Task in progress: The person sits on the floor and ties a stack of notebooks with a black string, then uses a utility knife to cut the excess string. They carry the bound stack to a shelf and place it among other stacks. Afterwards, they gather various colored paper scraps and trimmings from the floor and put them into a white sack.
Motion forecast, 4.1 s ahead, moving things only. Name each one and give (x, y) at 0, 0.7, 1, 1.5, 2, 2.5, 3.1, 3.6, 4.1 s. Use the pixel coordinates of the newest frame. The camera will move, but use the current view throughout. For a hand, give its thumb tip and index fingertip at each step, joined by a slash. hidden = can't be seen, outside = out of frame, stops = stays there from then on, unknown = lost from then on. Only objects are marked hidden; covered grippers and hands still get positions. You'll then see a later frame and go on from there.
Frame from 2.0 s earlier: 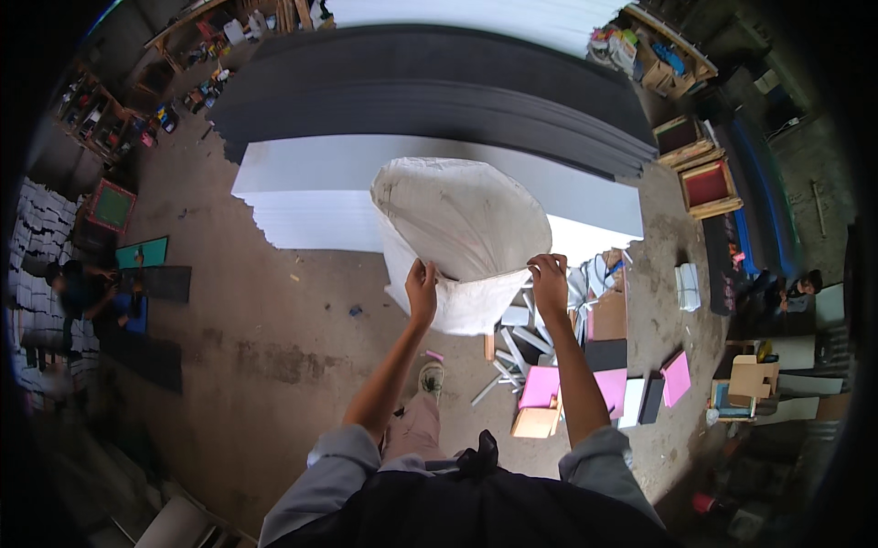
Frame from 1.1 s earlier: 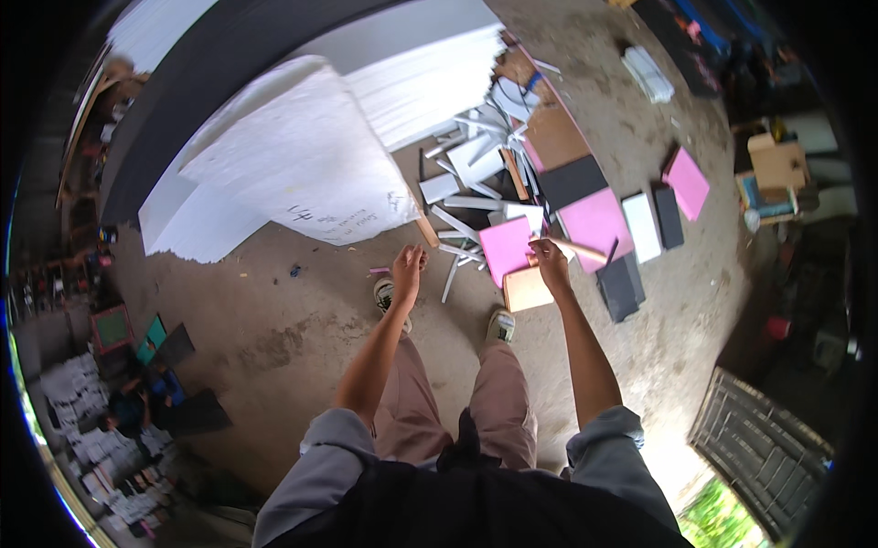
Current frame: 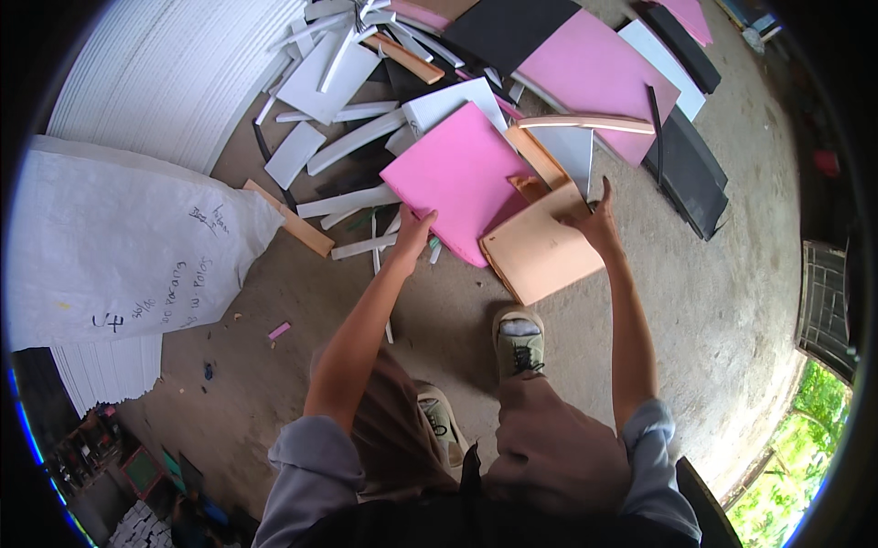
white woven sack: (130, 247) (130, 247) (130, 247) (130, 247) (130, 247) (130, 247) (130, 247) (135, 248) (151, 261)
stack of tan and pink foam sheets: (501, 212) (472, 177) (482, 185) (440, 171) (439, 209) hidden hidden hidden hidden
light grey square foam sheet: (565, 151) (565, 151) (565, 151) (557, 163) (504, 113) hidden hidden hidden hidden
left hand: (435, 207)/(415, 194) (449, 183)/(416, 170) (459, 185)/(445, 178) (418, 178)/(410, 172) (414, 231)/(397, 218) unknown
right hand: (561, 217)/(600, 182) (499, 158)/(537, 130) (510, 163)/(535, 146) (574, 169)/(594, 165) (560, 156)/(561, 123) unknown

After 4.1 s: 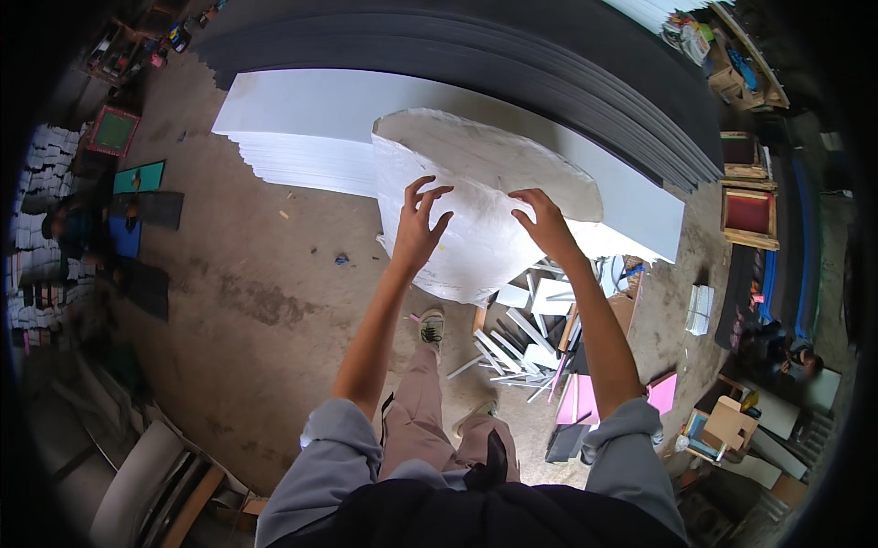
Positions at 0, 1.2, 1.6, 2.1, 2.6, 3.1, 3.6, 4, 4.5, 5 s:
bundle of white foam strips: (505, 355) (505, 355) (505, 355) (506, 353) (495, 340) (530, 334) (526, 345) (530, 346) (513, 351) (497, 351)
flat orange foam strip: (480, 318) (480, 318) (480, 318) (480, 318) (480, 318) (480, 318) (480, 318) (480, 318) (479, 324) (476, 339)
left hand: (452, 216)/(449, 191) (488, 373)/(512, 353) (492, 360)/(519, 341) (495, 348)/(507, 339) (483, 330)/(492, 323) (516, 330)/(510, 320) (510, 350)/(510, 336) (477, 320)/(471, 312) (462, 340)/(453, 327) (462, 350)/(457, 339)
right hand: (515, 215)/(514, 198) (532, 359)/(552, 348) (531, 339)/(549, 327) (522, 333)/(540, 317) (545, 328)/(556, 324) (529, 338)/(534, 332) (516, 345)/(521, 335) (523, 348)/(537, 341) (518, 360)/(529, 346) (498, 362)/(514, 341)

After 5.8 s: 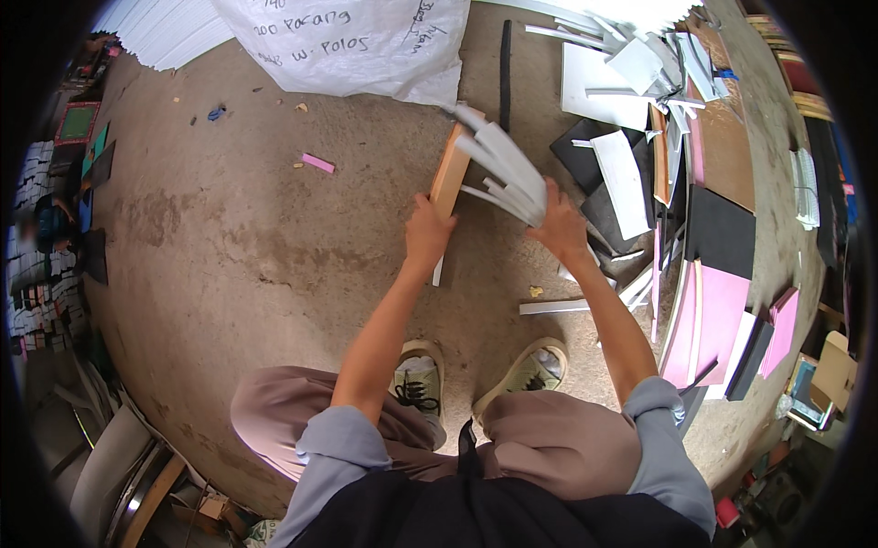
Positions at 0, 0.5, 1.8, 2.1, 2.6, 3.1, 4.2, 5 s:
bundle of white foam strips: (510, 175) (565, 155) hidden hidden hidden hidden hidden hidden
flat orange foam strip: (450, 173) (474, 123) hidden hidden hidden hidden hidden hidden
bunch of orange, pink and white strips: hidden hidden hidden hidden hidden hidden (646, 276) (664, 245)
left hand: (455, 220)/(429, 203) (486, 197)/(459, 177) unknown
right hand: (531, 232)/(551, 179) (543, 164)/(568, 145) unknown

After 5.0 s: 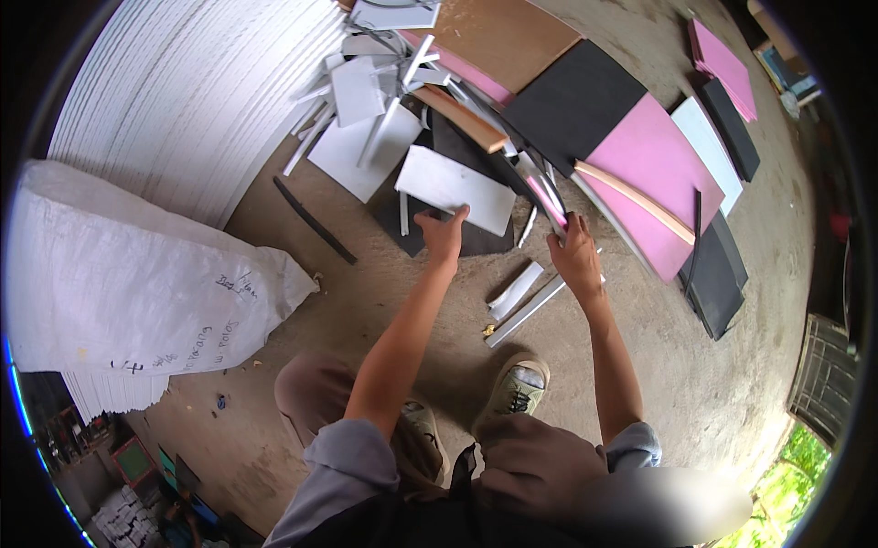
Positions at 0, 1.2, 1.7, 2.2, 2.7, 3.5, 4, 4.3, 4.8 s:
white woven sack: (144, 281) (144, 281) (144, 281) (144, 281) (144, 281) (144, 281) (144, 281) (137, 257) (123, 264)
white and black foam sheet scraps: (456, 192) (412, 243) (410, 221) (409, 216) (339, 223) hidden hidden hidden (30, 331)
bunch of orange, pink and white strips: (538, 189) (499, 153) (482, 186) (459, 179) (426, 135) hidden hidden hidden (30, 310)
left hand: (467, 207)/(430, 211) (408, 254)/(394, 237) (414, 234)/(386, 226) (420, 214)/(384, 211) (365, 230)/(338, 215) unknown
right hand: (552, 234)/(565, 220) (494, 171)/(515, 146) (481, 211)/(505, 184) (451, 201)/(490, 170) (406, 201)/(462, 119) unknown

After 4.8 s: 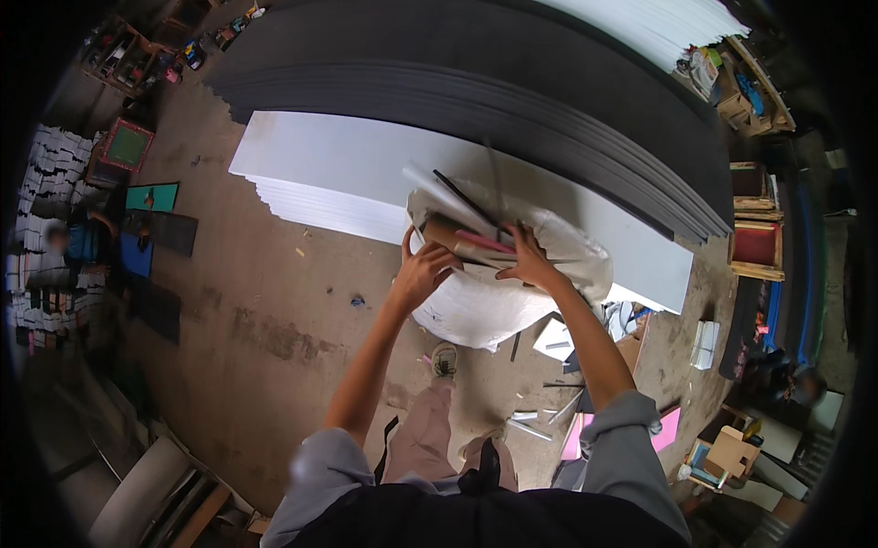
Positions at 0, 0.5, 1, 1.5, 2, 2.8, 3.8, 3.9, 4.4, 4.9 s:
white woven sack: (494, 274) (476, 267) stops
stack of white sheets with thin black trimmings: hidden hidden (623, 319) (623, 319) (623, 319) (593, 333) (565, 340) (571, 338) (582, 335) (580, 337)
left hand: (453, 272)/(456, 267) (496, 278)/(507, 265) (578, 377)/(581, 370) (565, 340)/(567, 334) (598, 310)/(596, 303) (575, 322)/(571, 317) (562, 330)/(555, 320) (567, 328)/(558, 318) (574, 333)/(561, 318) (569, 344)/(556, 326)
right hand: (503, 274)/(505, 227) (567, 288)/(563, 275) (604, 413)/(600, 409) (598, 364)/(607, 363) (609, 321)/(625, 322) (579, 341)/(590, 335) (572, 343)/(579, 339) (576, 344)/(587, 341) (577, 345)/(583, 347) (571, 344)/(579, 349)

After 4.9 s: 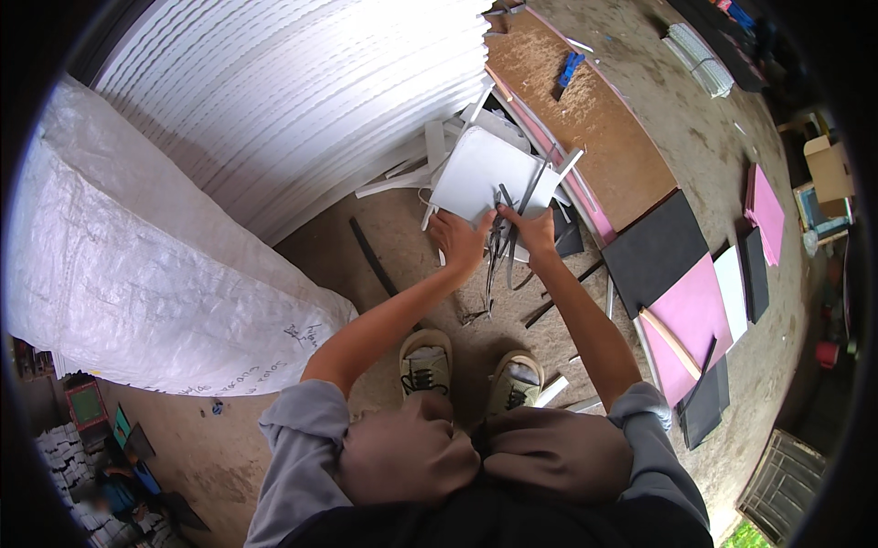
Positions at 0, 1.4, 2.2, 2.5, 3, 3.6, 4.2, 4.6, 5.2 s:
white woven sack: (154, 274) (154, 274) (154, 274) (154, 274) (154, 274) (154, 274) (114, 275) (42, 281) hidden
stack of white sheets with thin black trimmings: (494, 185) (523, 202) (503, 173) outside hidden hidden (37, 248) hidden hidden
bunch of wide white foam offcuts: (423, 158) (448, 202) (431, 191) outside hidden hidden (28, 277) hidden hidden
left hand: (492, 216)/(443, 210) (459, 201)/(449, 182) (447, 212)/(437, 189) (350, 50)/(353, 72) unknown
right hand: (500, 212)/(532, 207) (530, 228)/(561, 218) (519, 206)/(544, 179) (639, 22)/(641, 18) unknown

